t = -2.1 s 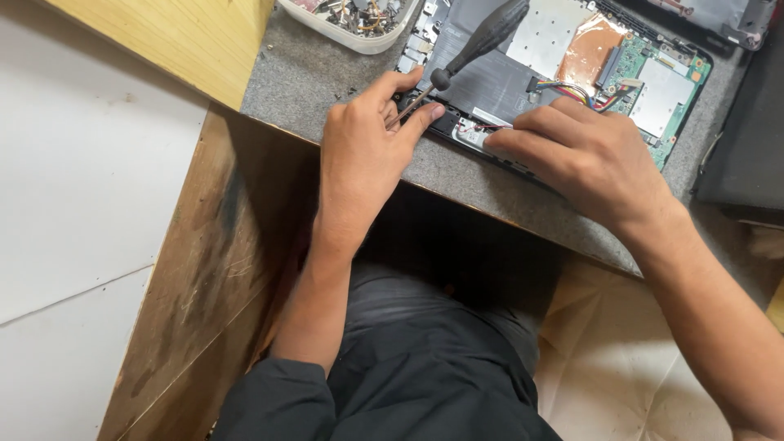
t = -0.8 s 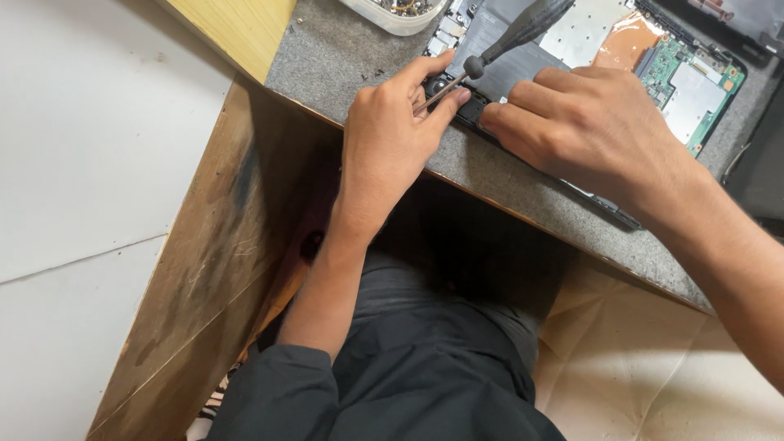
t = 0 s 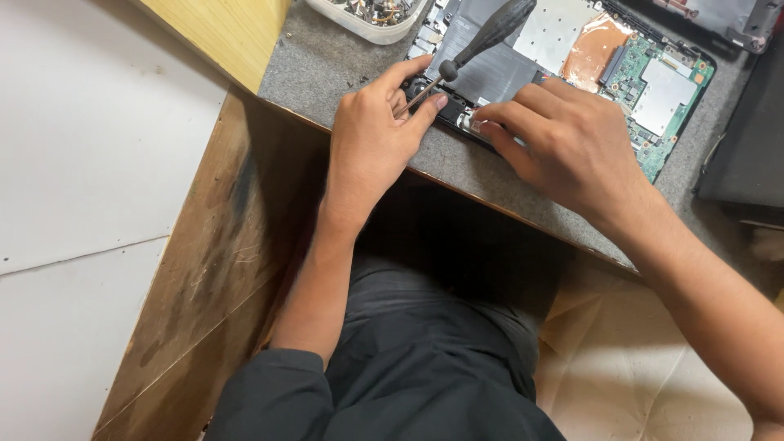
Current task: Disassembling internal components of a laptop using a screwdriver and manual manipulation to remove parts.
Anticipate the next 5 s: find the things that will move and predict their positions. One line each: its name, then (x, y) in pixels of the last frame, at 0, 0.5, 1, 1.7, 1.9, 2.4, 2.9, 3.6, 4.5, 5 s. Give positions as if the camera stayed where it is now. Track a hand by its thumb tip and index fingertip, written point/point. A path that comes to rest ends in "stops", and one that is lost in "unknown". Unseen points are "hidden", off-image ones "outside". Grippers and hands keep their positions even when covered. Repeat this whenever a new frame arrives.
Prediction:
long screwdriver with black handle: (448, 70) (545, 224) (612, 233) (596, 223) (597, 205) (572, 223) (568, 217) (570, 223) (575, 219) (588, 216)
left hand: (445, 99)/(431, 61) (507, 219)/(493, 139) (458, 141)/(461, 123) (460, 136)/(460, 122) (453, 136)/(462, 114) (426, 137)/(439, 149) (429, 130)/(450, 134) (472, 134)/(474, 113) (475, 129)/(473, 119) (486, 117)/(467, 114)
right hand: (483, 116)/(487, 117) (545, 246)/(550, 204) (611, 236)/(611, 219) (603, 233)/(600, 207) (602, 222)/(597, 195) (569, 230)/(569, 216) (574, 212)/(566, 211) (573, 215)/(565, 220) (572, 221)/(572, 214) (583, 225)/(577, 222)

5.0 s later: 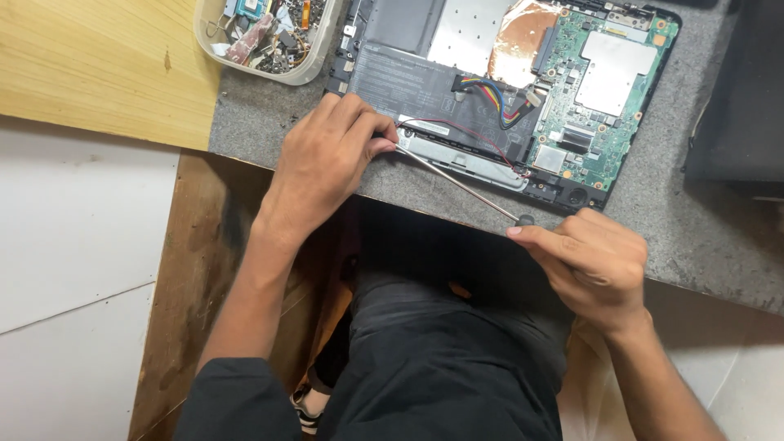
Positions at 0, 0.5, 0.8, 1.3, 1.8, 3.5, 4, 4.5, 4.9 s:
long screwdriver with black handle: (524, 222) (533, 231) (551, 226) (561, 219) (569, 219) (760, 227) hidden hidden hidden
left hand: (394, 138)/(382, 137) (388, 138)/(384, 131) (390, 124)/(398, 117) (406, 112)/(378, 86) (419, 118)/(430, 112) (431, 179)/(427, 174) (426, 168)/(408, 152) (429, 179)/(453, 144) (527, 179)/(496, 162)
right hand: (522, 231)/(512, 230) (538, 231)/(517, 251) (546, 231)/(541, 241) (551, 228)/(555, 231) (559, 227)/(567, 229) (715, 244)/(729, 266) unknown

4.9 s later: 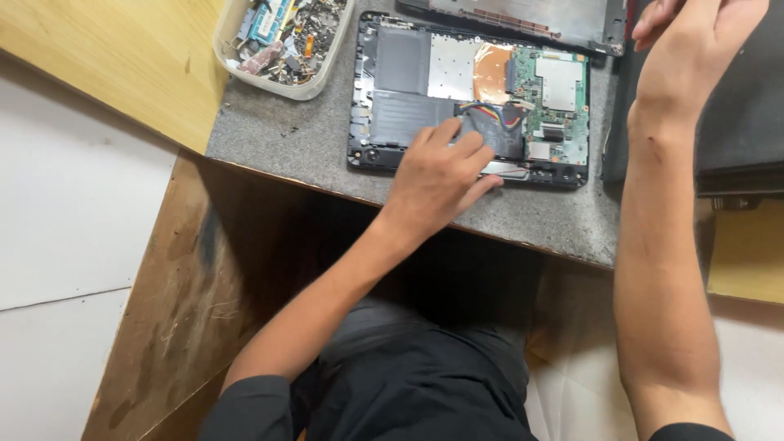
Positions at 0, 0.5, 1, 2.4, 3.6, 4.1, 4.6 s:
long screwdriver with black handle: hidden outside hidden (736, 80) (401, 147) (427, 155) (579, 198)
left hand: (496, 181)/(473, 165) (489, 200)/(477, 193) (502, 245)/(498, 184) (475, 229)/(496, 218) (254, 196)/(268, 193) (267, 190)/(274, 176) (411, 164)/(413, 156)
right hand: outside outside/(675, 10) (663, 2)/(637, 17) outside/(752, 92) (432, 150)/(415, 149) (461, 162)/(450, 161) (629, 209)/(595, 202)

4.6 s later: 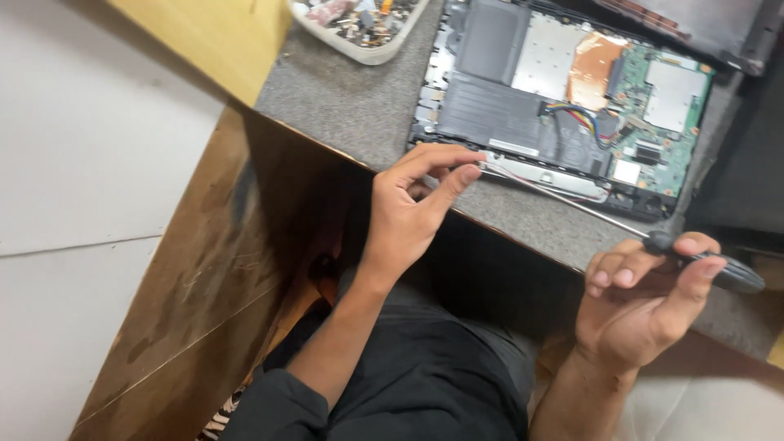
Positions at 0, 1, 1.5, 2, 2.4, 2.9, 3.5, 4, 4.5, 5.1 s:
long screwdriver with black handle: (658, 243) (707, 330) (701, 328) (744, 352) (721, 342) (707, 332) (698, 319) (686, 313) (675, 307) (658, 300)
left hand: (475, 171)/(479, 161) (560, 233)/(574, 210) (567, 223)/(557, 219) (553, 214)/(552, 209) (565, 227)/(563, 222) (578, 243)/(564, 224) (567, 240)/(545, 215) (566, 235)/(538, 213) (555, 226)/(553, 229) (559, 261)/(536, 238)
right hand: (720, 271)/(676, 250) (762, 358)/(727, 329) (755, 360)/(723, 331) outside/(766, 351) (772, 370)/(739, 340) (760, 358)/(723, 330) (744, 339)/(708, 317) (728, 333)/(693, 310) (716, 323)/(686, 304) (697, 307)/(665, 296)

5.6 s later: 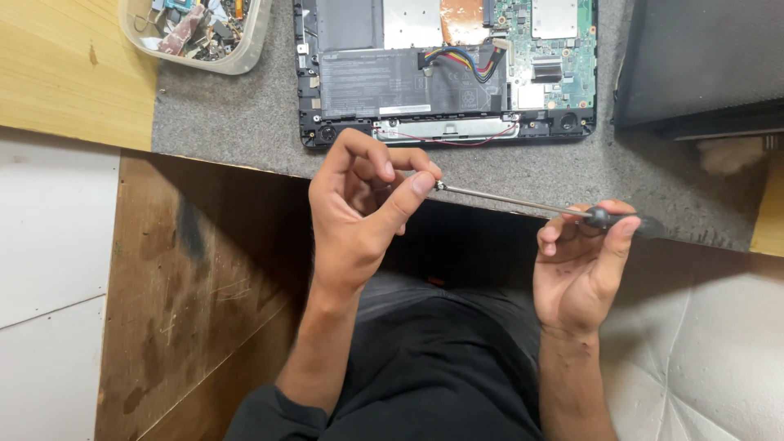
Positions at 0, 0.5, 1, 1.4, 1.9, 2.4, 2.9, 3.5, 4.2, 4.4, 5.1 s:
long screwdriver with black handle: (597, 218) (582, 229) (582, 232) (601, 233) (635, 245) (603, 242) (606, 238) (614, 239) (616, 234) (614, 236) (649, 238)
left hand: (427, 178)/(384, 183) (412, 167)/(401, 197) (406, 212)/(372, 186) (404, 190)/(366, 182) (389, 163)/(361, 173) (378, 158)/(351, 176) (397, 167)/(363, 181) (407, 178)/(379, 181) (417, 187)/(422, 189) (421, 201)/(421, 202) (430, 212)/(434, 188)
right hand: (634, 224)/(603, 213) (621, 243)/(591, 226) (618, 231)/(587, 223) (639, 236)/(606, 227) (683, 252)/(654, 240) (646, 243)/(624, 233) (645, 241)/(624, 232) (657, 238)/(628, 230) (660, 231)/(633, 227) (656, 230)/(636, 229) (695, 238)/(664, 233)

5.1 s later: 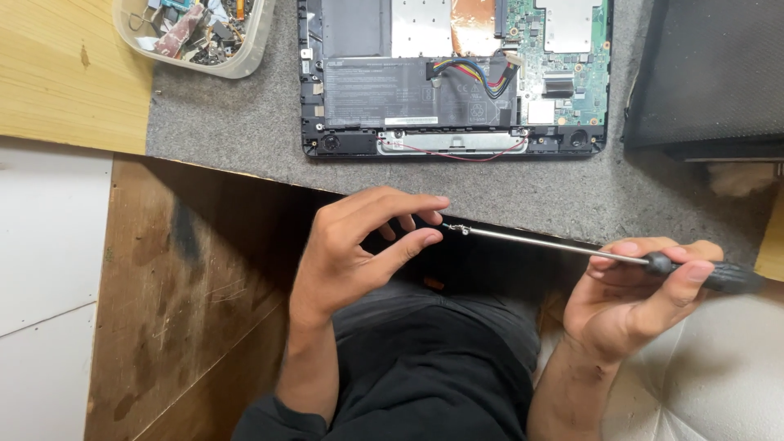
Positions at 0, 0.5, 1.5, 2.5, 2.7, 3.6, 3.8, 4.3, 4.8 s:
long screwdriver with black handle: (658, 263) outside outside (770, 102) (780, 103) outside outside outside outside
left hand: (437, 233)/(443, 209) (523, 115)/(543, 74) (496, 113)/(475, 44) (491, 103)/(481, 57) (492, 104)/(480, 59) (491, 129)/(504, 67) (498, 123)/(498, 49) (492, 120)/(497, 92) (489, 122)/(484, 111)
right hand: (707, 268)/(673, 258) outside outside outside outside/(771, 98) outside/(758, 105) outside/(770, 105) outside/(761, 109) outside/(765, 115)

